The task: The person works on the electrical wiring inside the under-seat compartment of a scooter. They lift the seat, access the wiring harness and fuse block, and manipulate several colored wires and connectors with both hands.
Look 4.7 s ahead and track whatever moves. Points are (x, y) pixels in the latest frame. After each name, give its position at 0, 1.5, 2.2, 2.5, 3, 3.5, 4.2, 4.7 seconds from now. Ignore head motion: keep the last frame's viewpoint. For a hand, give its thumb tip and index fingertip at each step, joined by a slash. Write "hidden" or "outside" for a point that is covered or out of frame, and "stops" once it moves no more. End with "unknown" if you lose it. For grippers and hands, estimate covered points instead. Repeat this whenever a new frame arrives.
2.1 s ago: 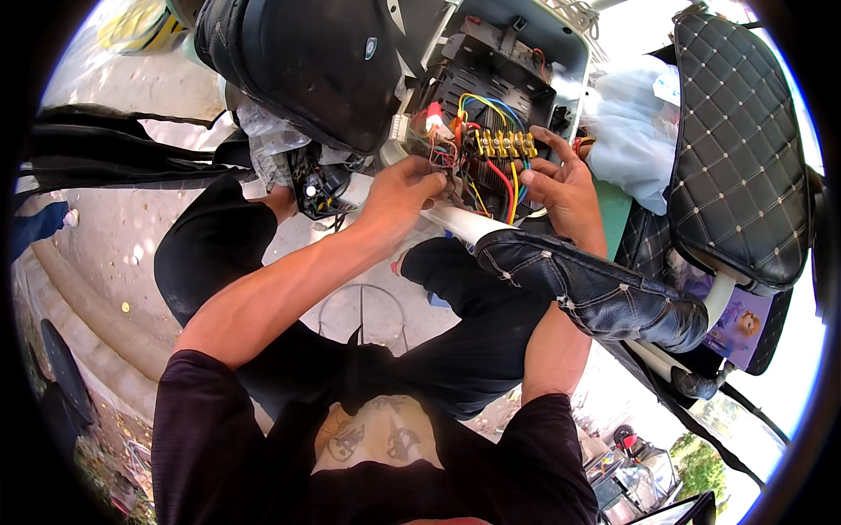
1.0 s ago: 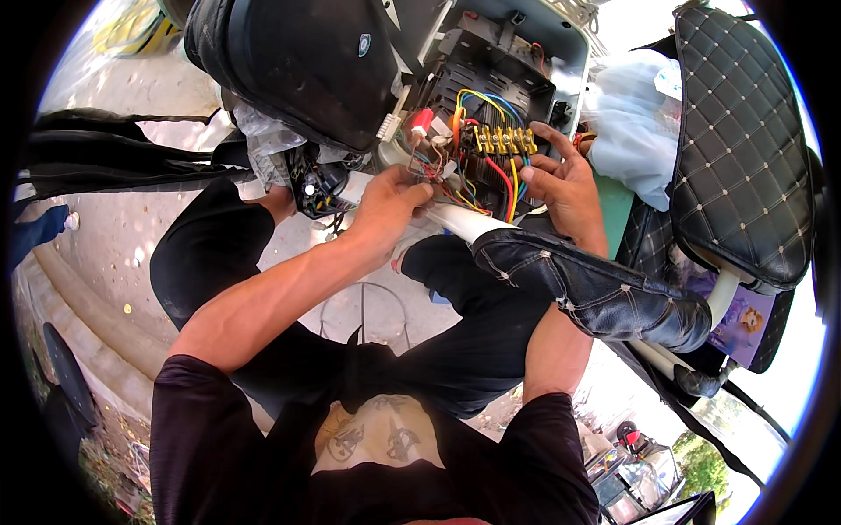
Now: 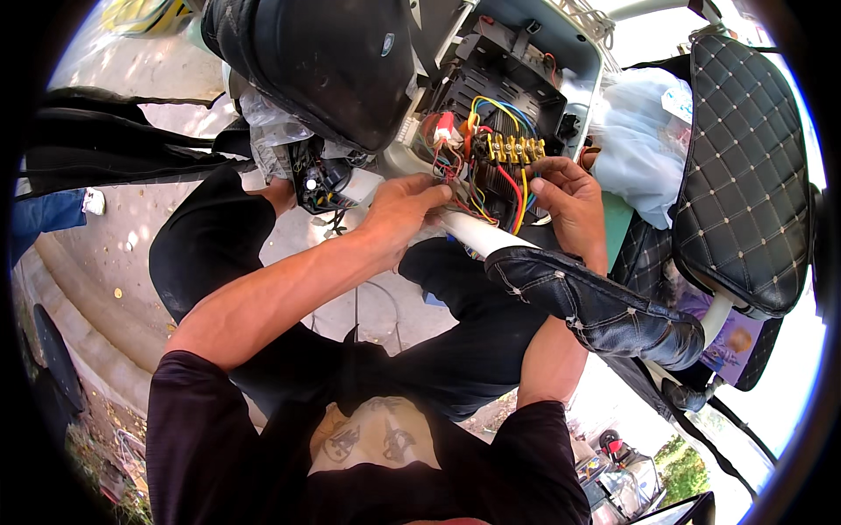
left hand: (448, 190)/(455, 192) (445, 185)/(455, 194) (450, 185)/(464, 180) (447, 192)/(460, 182) (451, 192)/(459, 186) (459, 190)/(466, 196) (471, 187)/(472, 189) (480, 185)/(480, 191)
right hand: (535, 182)/(534, 162) (536, 183)/(530, 165) (534, 185)/(529, 166) (534, 186)/(529, 166) (533, 184)/(529, 165) (533, 185)/(528, 167) (534, 186)/(528, 166) (527, 196)/(519, 180)

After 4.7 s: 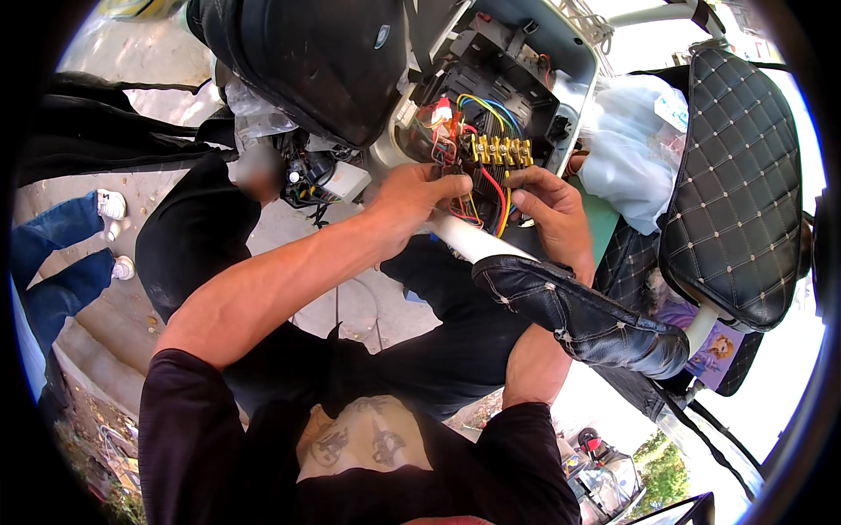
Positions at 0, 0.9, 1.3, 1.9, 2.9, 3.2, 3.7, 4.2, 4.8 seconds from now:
left hand: (467, 185)/(466, 191) (460, 189)/(462, 188) (444, 196)/(457, 188) (440, 195)/(455, 186) (436, 189)/(444, 181) (434, 187)/(446, 181) (431, 184)/(443, 183) (432, 178)/(441, 179) (425, 177)/(432, 177)
right hand: (514, 197)/(506, 181) (490, 207)/(480, 190) (493, 208)/(483, 189) (498, 208)/(486, 189) stops

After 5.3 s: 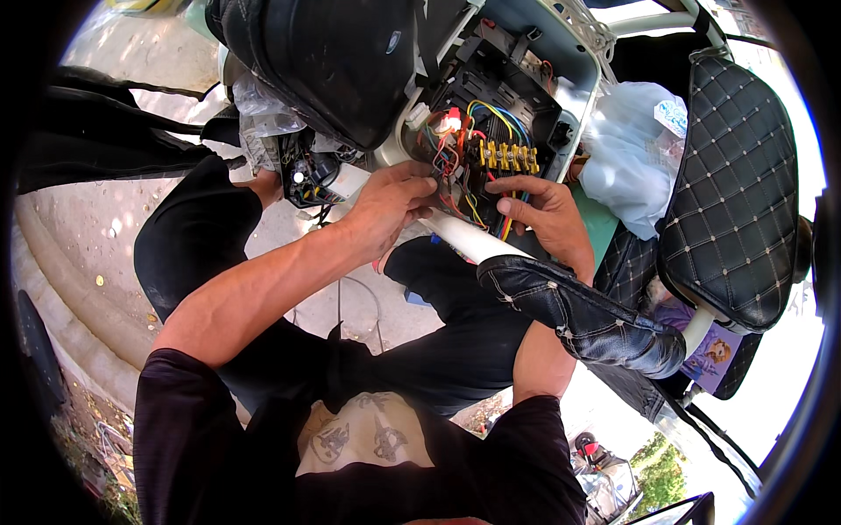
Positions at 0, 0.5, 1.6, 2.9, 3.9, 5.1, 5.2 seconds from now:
left hand: (432, 181)/(439, 177) (441, 196)/(434, 176) (463, 192)/(458, 192) (454, 190)/(457, 199) (463, 197)/(454, 192) (460, 182)/(447, 179) (459, 183)/(446, 179)
right hand: (501, 206)/(490, 189) (500, 206)/(491, 189) (499, 205)/(491, 189) (508, 210)/(504, 194) (519, 205)/(530, 191) (515, 204)/(521, 190) (515, 204)/(521, 190)

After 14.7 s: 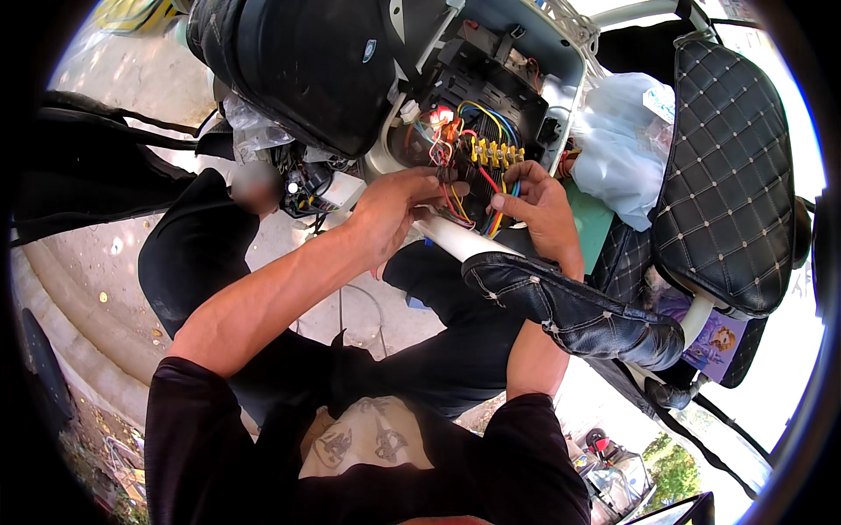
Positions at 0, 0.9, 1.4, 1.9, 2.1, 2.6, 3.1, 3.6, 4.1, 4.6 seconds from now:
left hand: (432, 178)/(450, 177) (428, 179)/(450, 172) (435, 190)/(442, 188) (433, 192)/(437, 190) (431, 195)/(436, 191) (432, 197)/(431, 190) (434, 197)/(431, 189) (432, 191)/(437, 191) (435, 197)/(434, 196) (434, 203)/(429, 200)

